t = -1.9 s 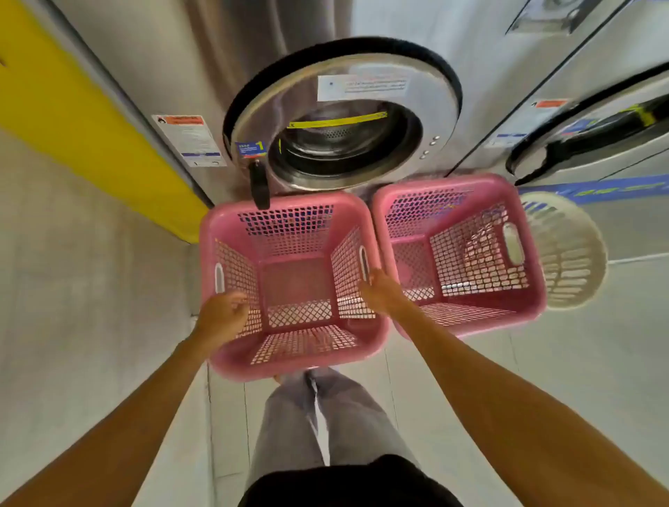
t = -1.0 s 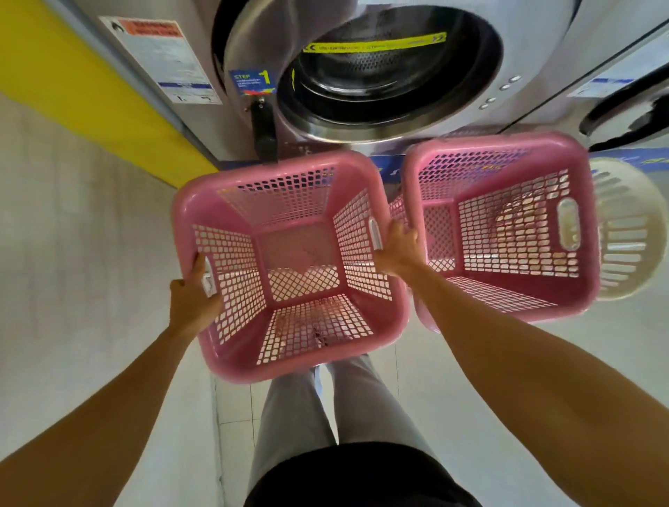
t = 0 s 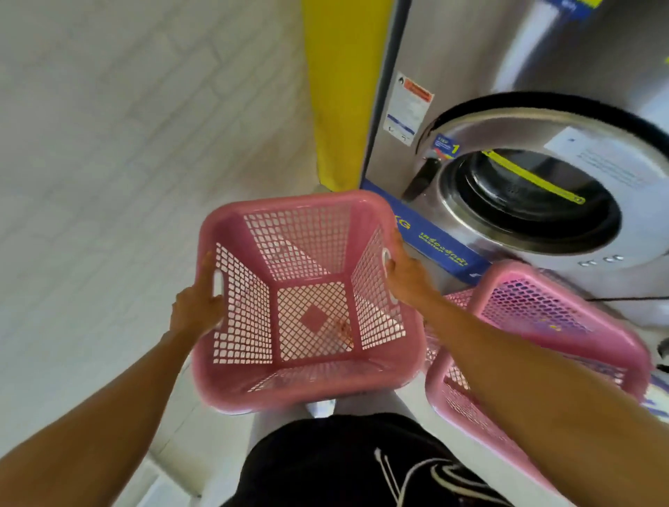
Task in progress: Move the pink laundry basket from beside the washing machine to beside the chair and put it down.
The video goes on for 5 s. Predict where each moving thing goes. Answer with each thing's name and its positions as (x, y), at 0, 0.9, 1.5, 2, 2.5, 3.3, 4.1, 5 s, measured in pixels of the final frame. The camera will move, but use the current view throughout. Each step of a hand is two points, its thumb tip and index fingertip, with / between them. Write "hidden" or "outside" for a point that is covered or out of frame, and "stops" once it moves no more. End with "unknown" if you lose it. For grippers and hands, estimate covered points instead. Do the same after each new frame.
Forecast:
pink rectangular laundry basket: (308, 303) outside outside outside outside outside outside outside
left hand: (224, 294)/(210, 251) outside outside outside outside outside outside outside
right hand: (388, 259)/(397, 221) (254, 410)/(219, 382) outside outside outside outside outside outside

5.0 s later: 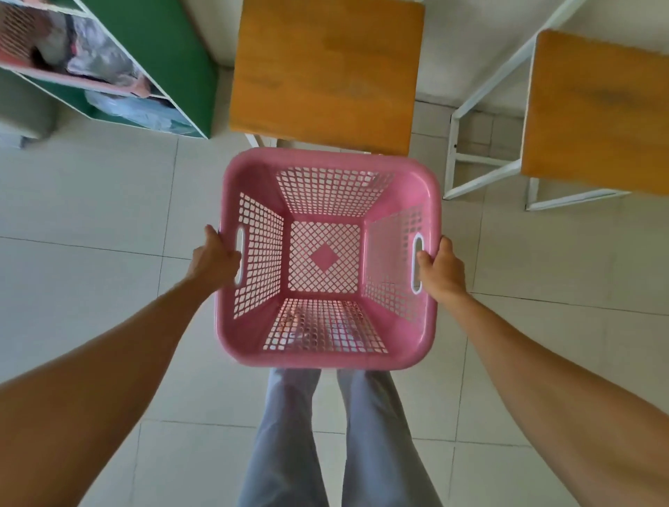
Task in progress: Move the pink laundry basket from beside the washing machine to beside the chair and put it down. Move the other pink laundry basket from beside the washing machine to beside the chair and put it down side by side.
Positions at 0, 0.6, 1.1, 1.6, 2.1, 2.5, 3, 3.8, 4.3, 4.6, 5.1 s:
pink rectangular laundry basket: (327, 259) (329, 237) (332, 239) (333, 241) (418, 246) stops
left hand: (231, 255)/(220, 245) (246, 230)/(241, 221) (249, 228)/(245, 218) (269, 250)/(265, 221) (354, 330)/(362, 308) (509, 384)/(512, 339) outside outside outside outside outside
right hand: (425, 251)/(432, 250) (412, 241)/(420, 236) (412, 242)/(421, 238) (417, 263)/(421, 246) (429, 331)/(439, 313) (591, 424)/(616, 389) outside outside outside outside outside

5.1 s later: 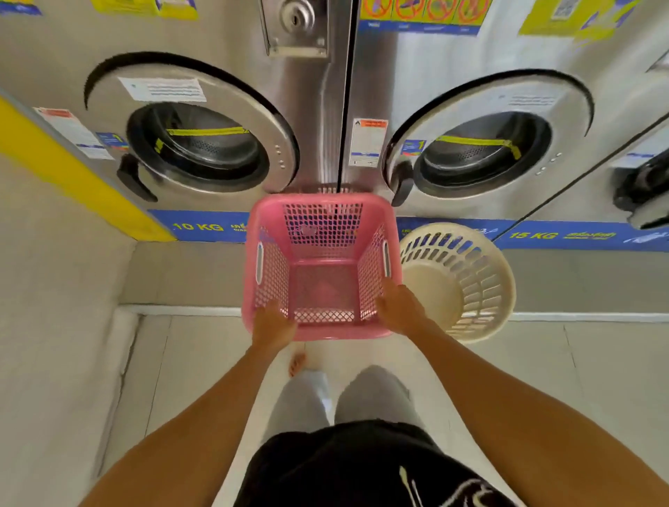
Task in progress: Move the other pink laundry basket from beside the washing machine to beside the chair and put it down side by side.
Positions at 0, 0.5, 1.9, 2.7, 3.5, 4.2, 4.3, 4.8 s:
pink rectangular laundry basket: (322, 267) (323, 273) (287, 336) outside outside outside outside outside
left hand: (292, 316)/(284, 310) (266, 294)/(259, 263) (228, 402)/(183, 373) outside outside unknown
right hand: (382, 301)/(384, 287) (383, 278)/(395, 256) (329, 264)/(311, 240) outside outside outside outside outside

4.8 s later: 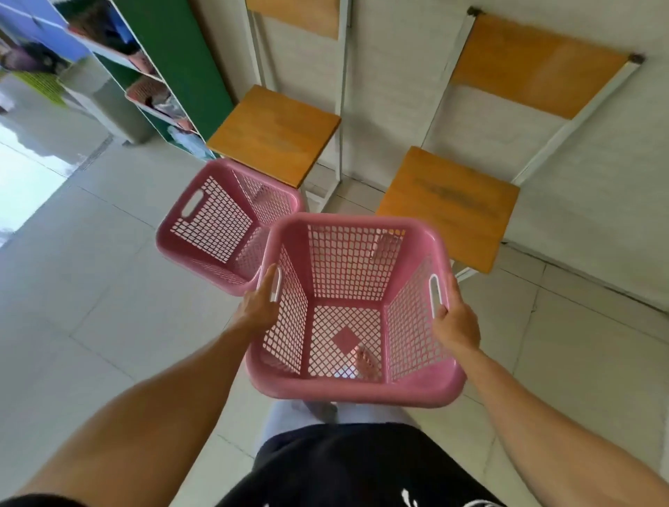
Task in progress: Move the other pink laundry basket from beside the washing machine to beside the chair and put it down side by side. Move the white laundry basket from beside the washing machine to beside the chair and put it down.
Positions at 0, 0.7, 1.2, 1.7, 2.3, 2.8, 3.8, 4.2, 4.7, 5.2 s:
pink rectangular laundry basket: (355, 312) (337, 322) (339, 316) (351, 298) (355, 298) (352, 294) (345, 280) stops
left hand: (272, 305)/(276, 260) (253, 268)/(272, 229) (270, 268)/(268, 257) (287, 259)/(280, 249) (284, 269)/(289, 248) (289, 278)/(290, 252) (306, 284)/(315, 257) (320, 275)/(331, 265) (470, 422)/(487, 407) outside
right hand: (445, 307)/(456, 271) (395, 342)/(408, 336) (389, 327)/(400, 327) (391, 318)/(402, 319) (391, 320)/(401, 321) (393, 317)/(399, 312) (362, 307)/(374, 297) (373, 330)/(387, 322) (522, 472)/(537, 465) outside

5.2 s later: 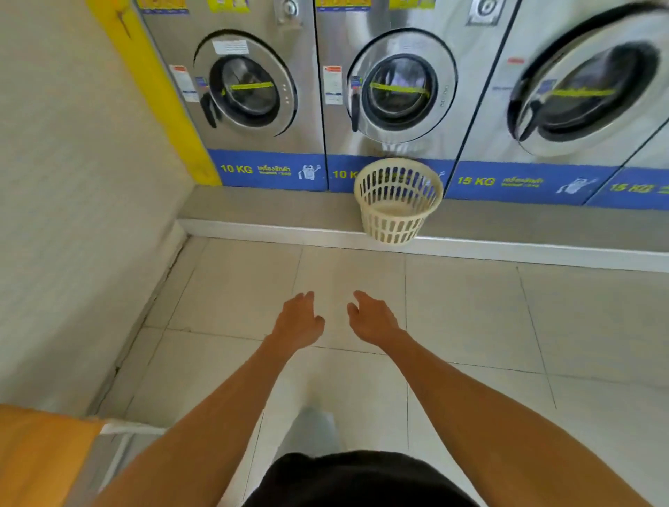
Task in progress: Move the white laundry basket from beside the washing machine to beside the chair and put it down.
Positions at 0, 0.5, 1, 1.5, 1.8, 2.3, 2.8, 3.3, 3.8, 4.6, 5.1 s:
round white laundry basket: (397, 201) (397, 201) (397, 201) (397, 201) (397, 201) (397, 198) (404, 188) (387, 171) (352, 208) (306, 333) (248, 375)
left hand: (318, 317)/(309, 294) (365, 228)/(357, 215) (381, 180)/(378, 175) (392, 173)/(383, 173) (381, 190)/(368, 189) (364, 203)/(354, 186) (370, 186)/(358, 172) (362, 178)/(342, 163) (338, 238)/(308, 217) (317, 410)/(271, 413) (252, 467)/(207, 480)
right hand: (351, 302)/(357, 291) (414, 223)/(416, 221) (429, 174)/(430, 176) (441, 159)/(439, 164) (429, 178)/(430, 176) (434, 178)/(430, 171) (445, 157)/(435, 148) (422, 130)/(407, 122) (375, 152)/(358, 144) (297, 253)/(269, 250) (224, 296)/(190, 296)

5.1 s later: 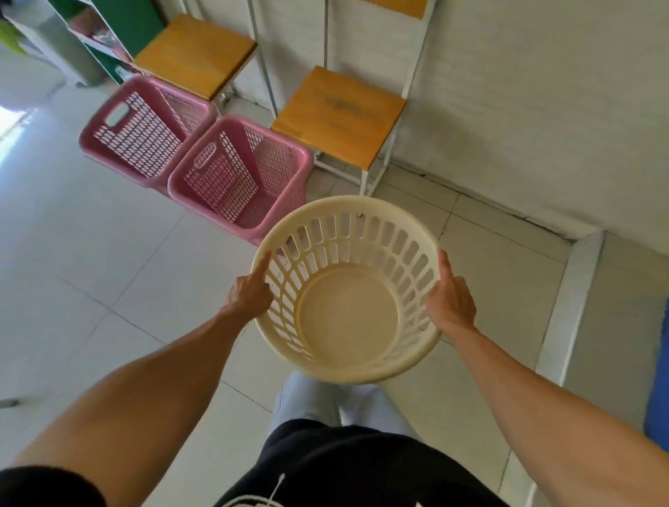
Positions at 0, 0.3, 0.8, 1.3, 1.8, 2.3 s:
round white laundry basket: (348, 290) (342, 254) (339, 223) (339, 229) (332, 226) (331, 221)
left hand: (265, 282)/(270, 247) (267, 253)/(271, 220) (284, 240)/(277, 207) (299, 250)/(292, 229) stops
right hand: (439, 281)/(445, 245) (425, 240)/(430, 212) (403, 218)/(406, 191) (389, 226)/(388, 204) (382, 227)/(380, 206) (376, 226)/(378, 205)

